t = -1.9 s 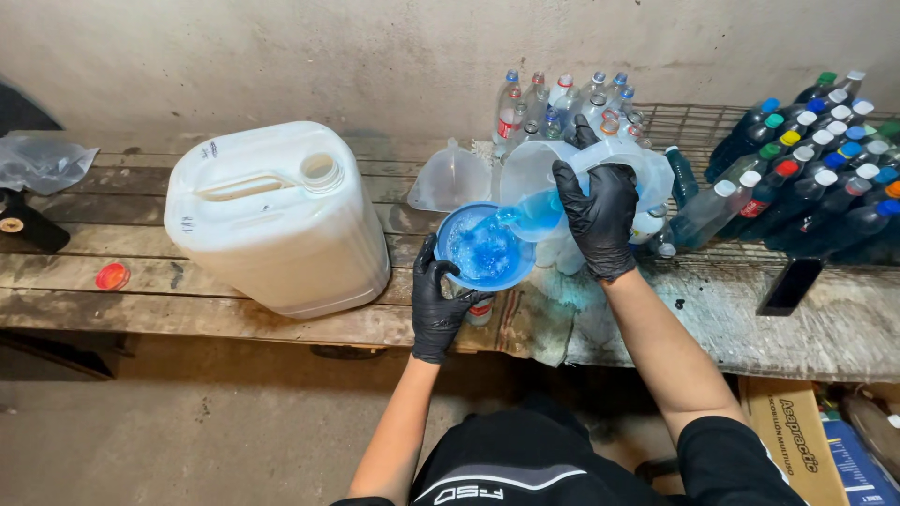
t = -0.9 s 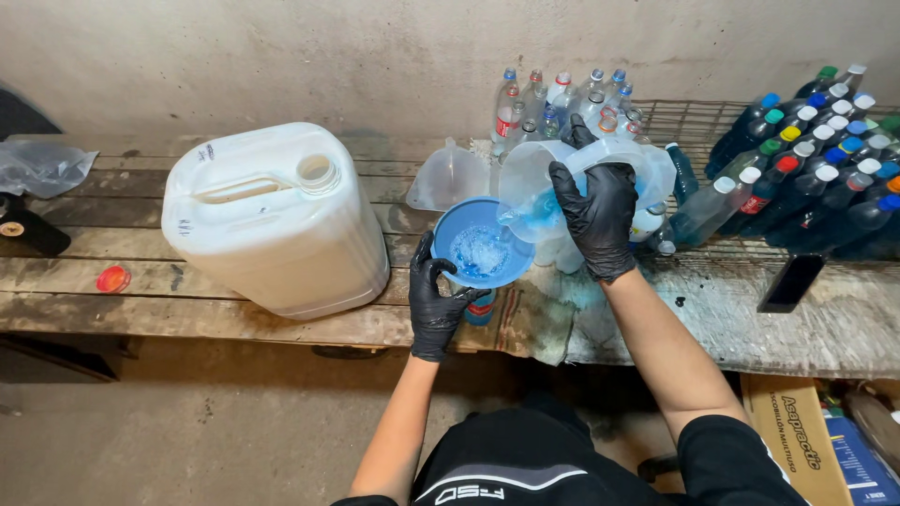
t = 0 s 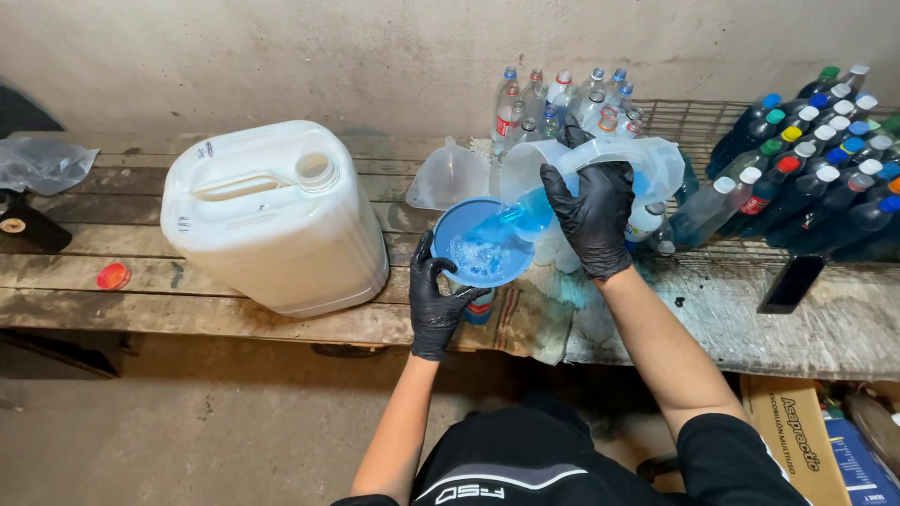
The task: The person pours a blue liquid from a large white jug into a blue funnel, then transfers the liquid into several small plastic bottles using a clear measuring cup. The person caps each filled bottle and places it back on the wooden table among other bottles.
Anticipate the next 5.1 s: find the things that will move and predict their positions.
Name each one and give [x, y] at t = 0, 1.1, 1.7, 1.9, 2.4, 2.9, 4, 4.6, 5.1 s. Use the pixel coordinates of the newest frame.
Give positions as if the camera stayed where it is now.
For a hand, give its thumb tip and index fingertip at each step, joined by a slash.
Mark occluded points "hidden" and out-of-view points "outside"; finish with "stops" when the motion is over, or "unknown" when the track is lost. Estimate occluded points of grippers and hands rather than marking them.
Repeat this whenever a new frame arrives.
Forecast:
blue plastic funnel: [482, 245] [483, 245] [485, 245] [486, 244] [485, 245] [488, 245] [569, 248] [551, 285] [545, 303]
clear plastic measuring pitcher: [582, 181] [588, 206] [625, 274] [596, 285] [557, 289] [549, 293] [556, 319] stops
clear bottle with red label: [478, 306] [478, 306] [478, 306] [478, 306] [478, 306] [478, 306] [485, 292] [482, 291] [493, 189]
left hand: [486, 283]/[452, 270] [486, 287]/[453, 272] [488, 285]/[455, 271] [488, 284]/[456, 271] [489, 287]/[454, 272] [495, 288]/[459, 261] [497, 296]/[487, 273] [492, 281]/[478, 264] [506, 174]/[490, 152]
right hand: [528, 163]/[561, 141] [619, 161]/[612, 169] [679, 226]/[654, 220] [634, 243]/[621, 238] [594, 257]/[572, 246] [568, 313]/[588, 276] [587, 285]/[589, 271] [582, 316]/[596, 282] [637, 186]/[640, 162]

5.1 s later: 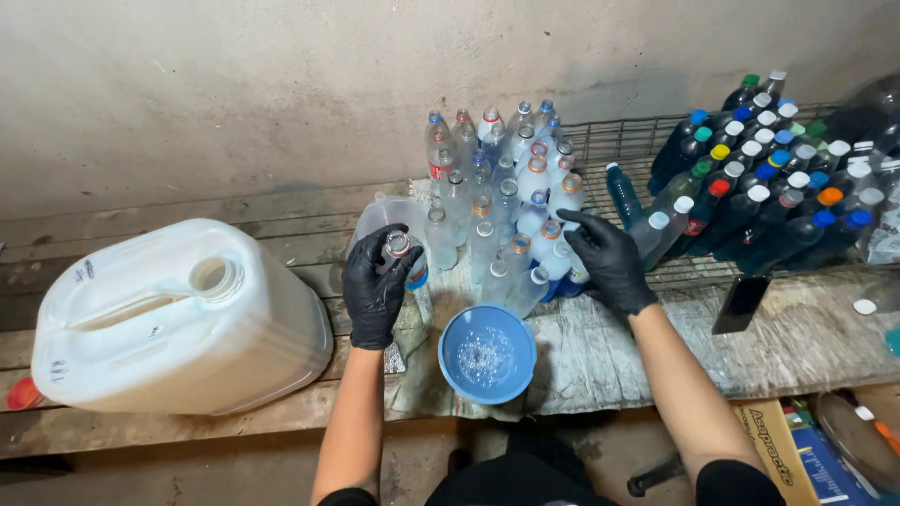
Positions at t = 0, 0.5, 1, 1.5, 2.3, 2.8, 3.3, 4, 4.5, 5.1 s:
clear bottle with red label: [409, 264] [477, 158] [488, 111] [510, 113] [499, 164] [502, 157] [500, 146] stops
clear plastic bottle: [503, 171] [503, 171] [492, 142] [569, 39] [579, 99] [573, 98] [549, 98] [501, 141] [494, 161] hidden
clear unlabeled bottle: hidden hidden hidden hidden hidden hidden hidden [473, 119] [433, 207] [405, 307]
left hand: [420, 247]/[400, 226] [487, 154]/[466, 127] [491, 103]/[475, 80] [509, 87]/[497, 68] [498, 158]/[498, 141] [504, 126]/[492, 120] [504, 175]/[503, 159] [476, 118]/[473, 79] [432, 202]/[428, 171] [403, 298]/[400, 271]
right hand: [562, 235]/[562, 211] [509, 146]/[505, 127] [495, 128]/[488, 109] [589, 17]/outside [589, 69]/[598, 37] [586, 70]/[591, 39] [556, 71]/[559, 42] [500, 118]/[500, 98] [495, 152]/[494, 127] [511, 273]/[496, 250]

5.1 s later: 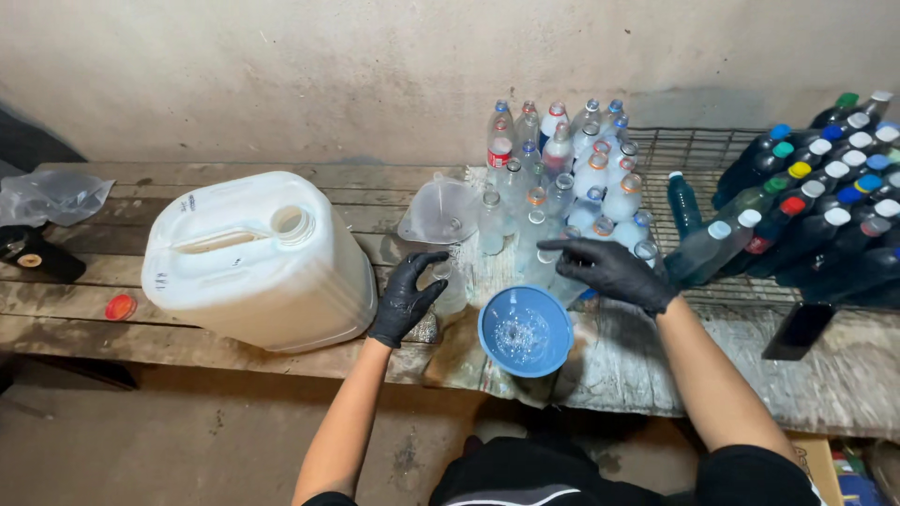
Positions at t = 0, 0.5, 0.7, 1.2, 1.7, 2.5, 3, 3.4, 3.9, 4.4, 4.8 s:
blue plastic funnel: [525, 332] [525, 323] [528, 320] [543, 288] [481, 291] [474, 288] [478, 283] [470, 280] [471, 285] stops
clear plastic measuring pitcher: [539, 350] [539, 350] [539, 350] [539, 350] [539, 350] [539, 326] [540, 324] [590, 322] [563, 260] [567, 234] [571, 231]
clear unlabeled bottle: [449, 288] [466, 323] [478, 330] [475, 326] [474, 334] [463, 345] stops
left hand: [448, 279]/[449, 253] [468, 316]/[472, 292] [483, 322]/[487, 298] [480, 319]/[484, 292] [483, 324]/[472, 294] [468, 331]/[439, 303] stops
right hand: [555, 270]/[543, 246] [564, 368]/[551, 327] [553, 352]/[549, 329] [560, 325]/[565, 311] [506, 319]/[510, 305] [579, 331]/[578, 325] [581, 301]/[557, 286] [644, 300]/[617, 283] [565, 246]/[589, 214] [521, 235]/[555, 206] [508, 240]/[553, 201]

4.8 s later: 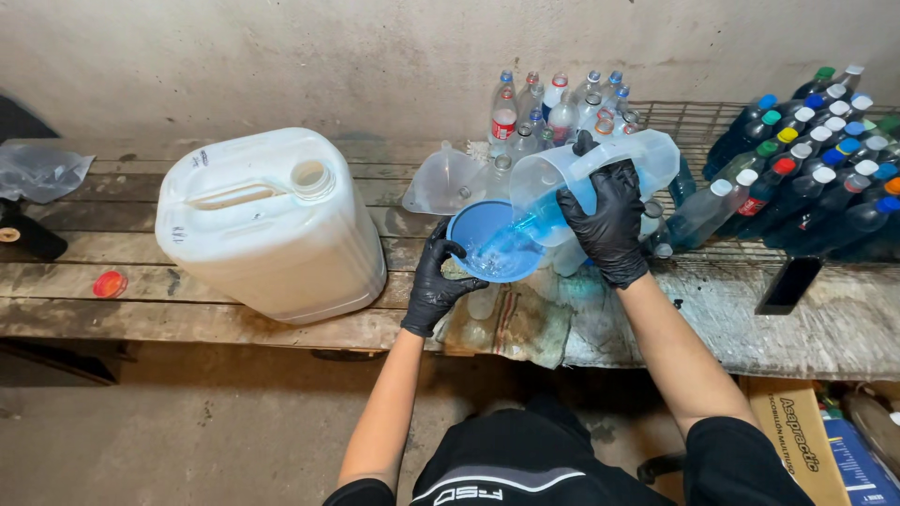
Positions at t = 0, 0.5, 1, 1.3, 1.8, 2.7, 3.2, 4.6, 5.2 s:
clear plastic measuring pitcher: [589, 183] [589, 181] [590, 184] [596, 183] [604, 177] [602, 164] [584, 148] [568, 299] [546, 295]
left hand: [490, 279]/[462, 254] [493, 278]/[464, 253] [489, 279]/[460, 253] [489, 278]/[460, 252] [490, 277]/[461, 252] [491, 278]/[464, 252] [492, 279]/[463, 252] [496, 283]/[485, 256] [487, 281]/[476, 260]
right hand: [541, 180]/[582, 143] [543, 180]/[580, 142] [554, 203]/[569, 150] [555, 206]/[573, 150] [554, 208]/[577, 147] [532, 212]/[555, 146] [515, 226]/[522, 167] [611, 273]/[595, 269] [582, 288]/[597, 274]

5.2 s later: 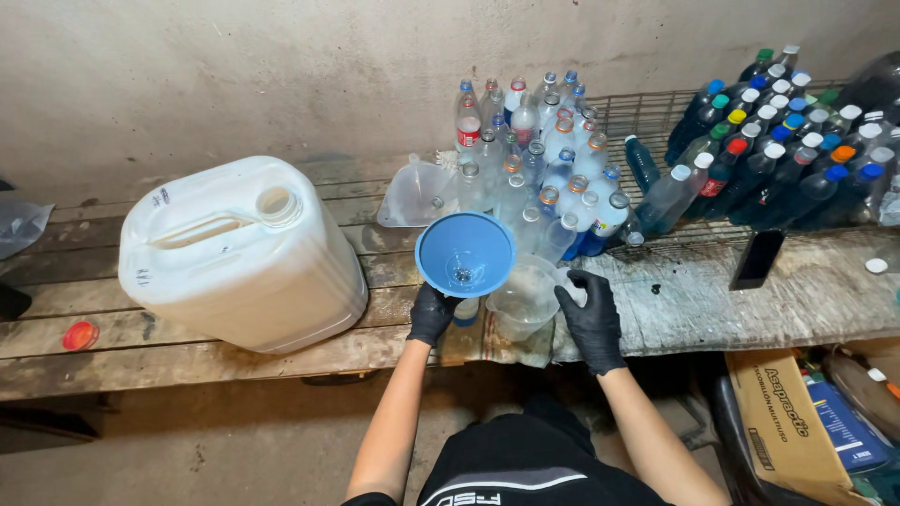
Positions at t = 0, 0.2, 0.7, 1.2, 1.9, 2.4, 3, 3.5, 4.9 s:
blue plastic funnel: [465, 254] [465, 254] [541, 242] [520, 281] [521, 301] stops
clear plastic measuring pitcher: [525, 295] [532, 313] stops
clear unlabeled bottle: [465, 309] [466, 313] [460, 291] [438, 256] [555, 203] [637, 163] [609, 81] [581, 61] [536, 153]
left hand: [465, 288]/[452, 268] [465, 293]/[456, 273] [468, 283]/[463, 261] [439, 244]/[428, 220] [563, 197]/[557, 160] [650, 151]/[652, 120] [568, 71]/[564, 54] [511, 139]/[505, 126] [450, 201]/[431, 180]
right hand: [556, 284]/[570, 269] [521, 299]/[536, 253] [559, 278]/[562, 255] [544, 314]/[542, 296] [587, 302]/[608, 268] [603, 165]/[642, 109] [596, 72]/[619, 30] [576, 47]/[595, 15] [509, 144]/[514, 127]

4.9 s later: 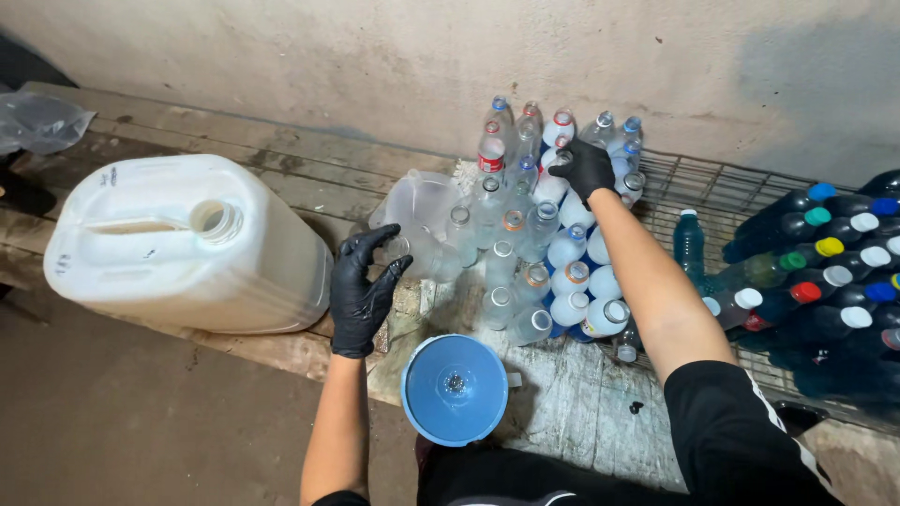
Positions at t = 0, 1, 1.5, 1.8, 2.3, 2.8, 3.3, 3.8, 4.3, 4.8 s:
blue plastic funnel: [454, 389] [454, 389] [454, 389] [454, 389] [454, 389] [453, 386] [395, 322] [434, 328] [454, 316] [454, 323]
clear plastic measuring pitcher: [512, 381] [512, 381] [512, 381] [512, 381] [512, 381] [486, 395] [498, 358] [499, 364] [477, 363] [437, 332]
small clear bottle: [426, 254] [389, 259] [394, 262] [396, 263] [395, 263] [387, 257] stops
left hand: [410, 255]/[394, 225] [381, 250]/[384, 226] [387, 247]/[390, 218] [394, 248]/[398, 219] [397, 246]/[400, 213] [428, 385]/[444, 365] [377, 321]/[377, 312] [424, 329]/[426, 331] [455, 338]/[443, 298] [396, 354]/[387, 340]
right hand: [546, 170]/[559, 151] [547, 176]/[562, 151] [546, 246]/[547, 224] [510, 391]/[510, 331] [489, 404]/[500, 331] [493, 393]/[513, 345] [492, 396]/[510, 352] [510, 402]/[520, 376] [492, 402]/[495, 379] [441, 379]/[449, 356]

